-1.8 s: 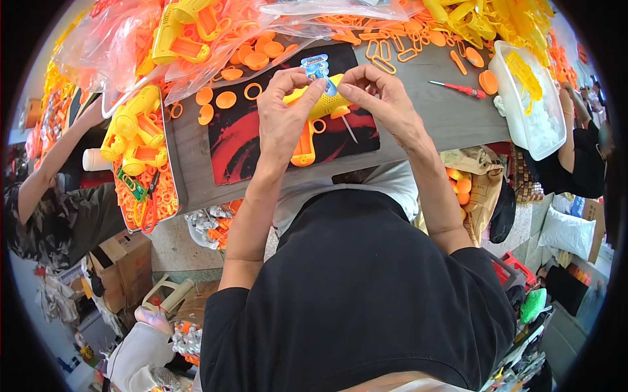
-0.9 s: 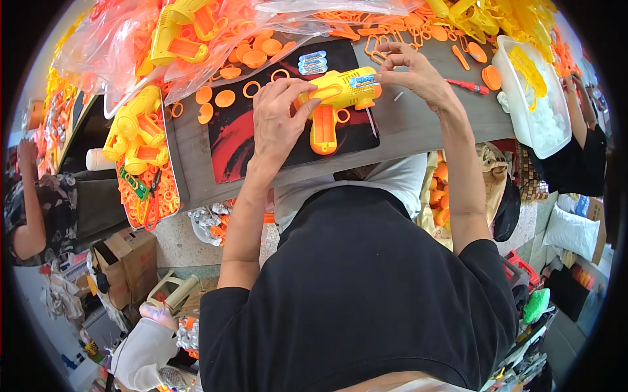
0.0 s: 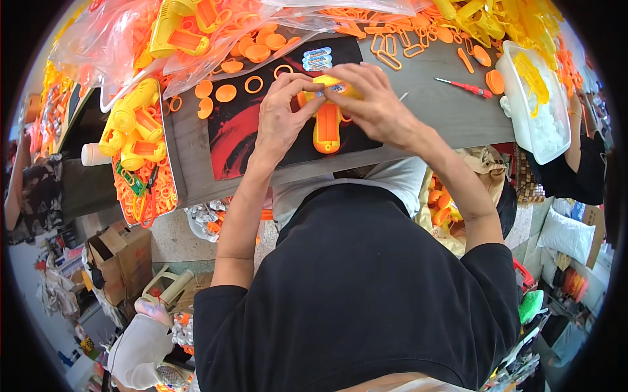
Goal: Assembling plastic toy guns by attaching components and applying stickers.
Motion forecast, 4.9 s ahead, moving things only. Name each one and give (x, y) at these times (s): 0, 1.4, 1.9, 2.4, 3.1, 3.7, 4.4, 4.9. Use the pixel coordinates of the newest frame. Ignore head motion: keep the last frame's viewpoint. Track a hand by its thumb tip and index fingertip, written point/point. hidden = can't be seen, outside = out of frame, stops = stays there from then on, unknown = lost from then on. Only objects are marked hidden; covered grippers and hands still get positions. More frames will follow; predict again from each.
yellow toy gun: (329, 100) (324, 107) (320, 110) (325, 107) (328, 106) stops
blue logo sticker: hidden hidden hidden hidden (322, 59) (369, 85) (335, 94) (329, 96)
orange oval plastic loop: (389, 61) (390, 59) (319, 96) (329, 98) stops
left hand: (324, 102)/(320, 89) (314, 124)/(308, 82) (294, 88)/(300, 83) (320, 98)/(309, 86) (321, 67)/(306, 47) (323, 109)/(312, 91) (321, 110)/(316, 97) (322, 110)/(317, 97)
right hand: (351, 106)/(336, 94) (394, 60)/(403, 56) (327, 88)/(329, 84) (334, 71)/(338, 66) (339, 54)/(344, 54) (377, 81)/(387, 88) (344, 96)/(351, 86) (339, 84)/(332, 76)

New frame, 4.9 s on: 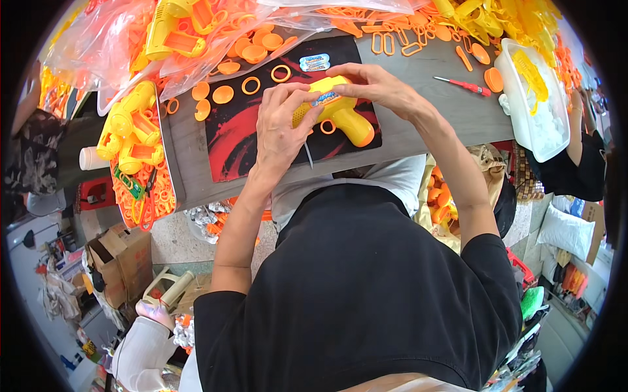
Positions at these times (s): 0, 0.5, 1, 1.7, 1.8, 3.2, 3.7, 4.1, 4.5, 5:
yellow toy gun: (331, 105) (337, 118) (465, 201) (456, 202) stops
yellow toy gun: (184, 7) (184, 7) (184, 7) (184, 7) (184, 7) (286, 130) (283, 118) (307, 110) (288, 109) (288, 109)
blue logo sticker: (327, 97) (331, 113) (473, 211) (461, 201) stops
orange oval plastic loop: (327, 99) (332, 115) hidden hidden hidden hidden hidden hidden hidden hidden
left hand: (320, 111)/(315, 98) (311, 117)/(311, 100) (299, 130)/(303, 119) (198, 70)/(191, 63) (198, 48)/(187, 39) (312, 120)/(297, 103) (302, 104)/(293, 97) (323, 128)/(305, 96) (328, 200)/(333, 191) (352, 144)/(347, 123)
right hand: (338, 85)/(330, 76) (338, 131)/(341, 91) (466, 200)/(476, 198) (402, 97)/(400, 92) (402, 97)/(400, 92) outside (433, 125)/(413, 107) (361, 150)/(359, 140) (350, 176)/(349, 159) (378, 135)/(379, 124)

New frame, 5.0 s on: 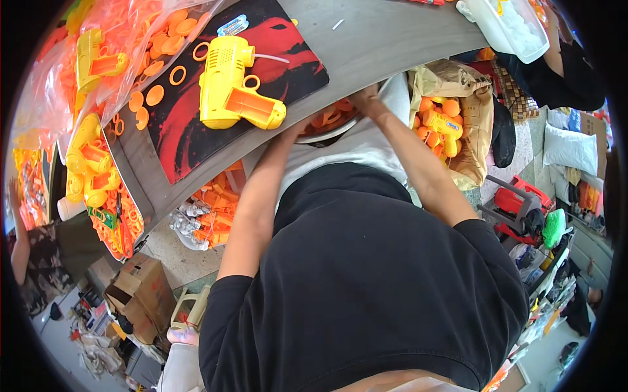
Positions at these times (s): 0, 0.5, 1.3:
left hand: (317, 103)/(305, 84) (324, 107)/(314, 88) (331, 96)/(325, 79)
right hand: (341, 84)/(338, 73) (322, 89)/(323, 73) (338, 70)/(332, 65)

